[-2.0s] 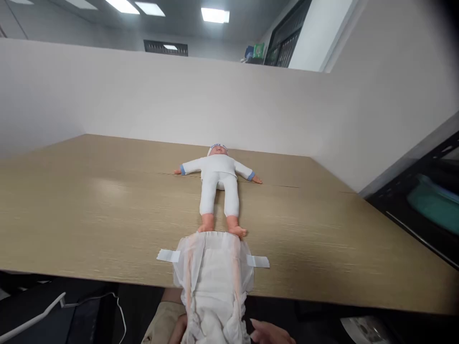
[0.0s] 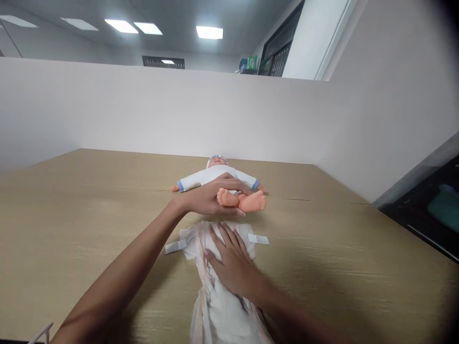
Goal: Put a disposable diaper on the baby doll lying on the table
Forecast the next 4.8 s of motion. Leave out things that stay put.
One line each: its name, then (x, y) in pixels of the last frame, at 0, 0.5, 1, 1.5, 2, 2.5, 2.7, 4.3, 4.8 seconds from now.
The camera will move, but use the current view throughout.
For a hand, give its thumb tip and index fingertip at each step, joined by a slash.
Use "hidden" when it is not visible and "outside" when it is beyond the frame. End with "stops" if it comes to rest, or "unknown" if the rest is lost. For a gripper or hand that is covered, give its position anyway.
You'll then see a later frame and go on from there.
baby doll in white outfit: (218, 180) (214, 177) (216, 177) (222, 189) (219, 189) (218, 188) (219, 188) (220, 192) (219, 193)
white disposable diaper: (222, 282) (222, 270) (222, 253) (222, 230) (222, 230) (222, 230) (222, 230) (223, 195) (220, 191)
left hand: (245, 215)/(252, 200) (234, 199)/(243, 184) (234, 198)/(243, 182) (233, 228)/(244, 215) (191, 240)/(200, 226) (185, 245)/(205, 228) (182, 244)/(206, 230) (211, 183)/(210, 187) (215, 172)/(214, 182)

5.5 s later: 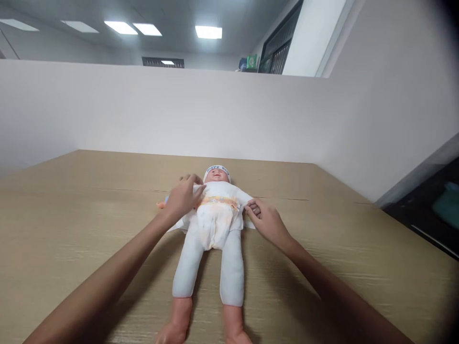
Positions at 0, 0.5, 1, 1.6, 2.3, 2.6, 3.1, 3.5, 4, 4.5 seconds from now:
white disposable diaper: (215, 221) (218, 226) (217, 223) (215, 223) (211, 222) (204, 224) (194, 225) (194, 221) (202, 223) (210, 223)
left hand: (206, 184)/(202, 186) (241, 216)/(236, 207) (241, 223)/(237, 206) (239, 221)/(237, 192) (177, 212)/(174, 210) (180, 221)/(173, 220) (180, 203)/(173, 215) (192, 194)/(187, 205) (198, 199)/(201, 201) (198, 203)/(199, 196)
right hand: (247, 206)/(247, 209) (246, 225)/(254, 229) (243, 209)/(251, 219) (235, 208)/(234, 210) (238, 216)/(229, 198) (202, 210)/(196, 196) (191, 211)/(191, 222) (204, 187)/(204, 197) (202, 195)/(211, 202) (209, 198)/(214, 197)

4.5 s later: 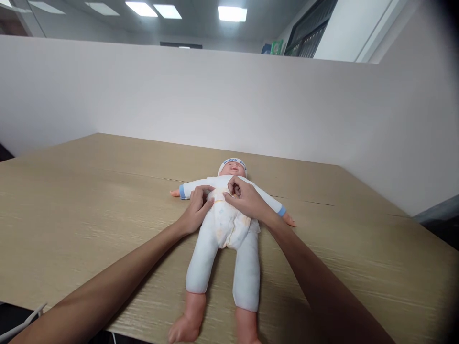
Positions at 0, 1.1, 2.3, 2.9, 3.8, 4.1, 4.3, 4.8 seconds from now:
left hand: (213, 197)/(213, 190) (224, 238)/(210, 241) (224, 228)/(215, 223) (224, 229)/(214, 230) (219, 221)/(209, 217) (217, 219)/(212, 215) (218, 218)/(214, 215) (207, 206)/(203, 202)
right hand: (226, 193)/(231, 193) (233, 244)/(240, 253) (234, 243)/(233, 238) (235, 244)/(241, 232) (241, 233)/(241, 233) (239, 234)/(240, 235) (241, 234)/(241, 234) (258, 217)/(261, 225)

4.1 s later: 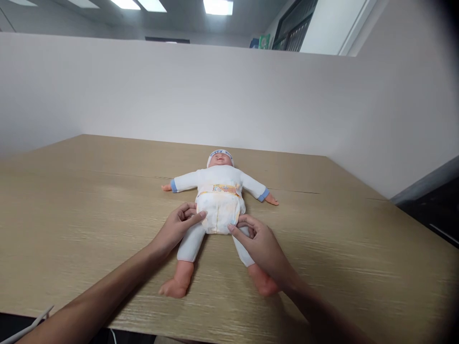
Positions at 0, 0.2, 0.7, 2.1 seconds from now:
left hand: (207, 211)/(203, 209) (208, 211)/(205, 208) (197, 200)/(193, 196) (241, 201)/(237, 190)
right hand: (229, 224)/(230, 226) (231, 224)/(232, 225) (246, 207)/(250, 215) (246, 198)/(236, 194)

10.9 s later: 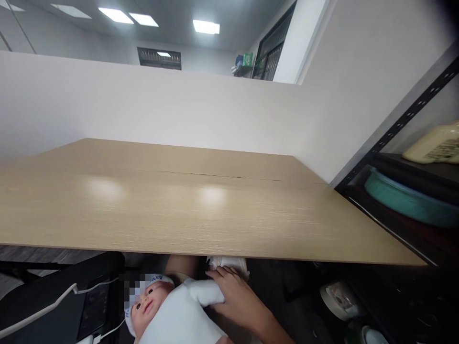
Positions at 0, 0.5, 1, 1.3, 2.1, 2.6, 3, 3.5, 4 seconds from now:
baby doll in white outfit: (182, 322) (178, 317) (207, 303) (212, 258) (211, 215) (209, 189) (210, 179) (209, 174) (210, 173)
right hand: (215, 306)/(204, 280) (210, 293)/(202, 290) (256, 247)/(245, 241) (246, 227)/(247, 226) (241, 205)/(240, 201) (233, 182)/(234, 180) (231, 175)/(233, 173) (231, 172)/(233, 170) (230, 170)/(236, 167)

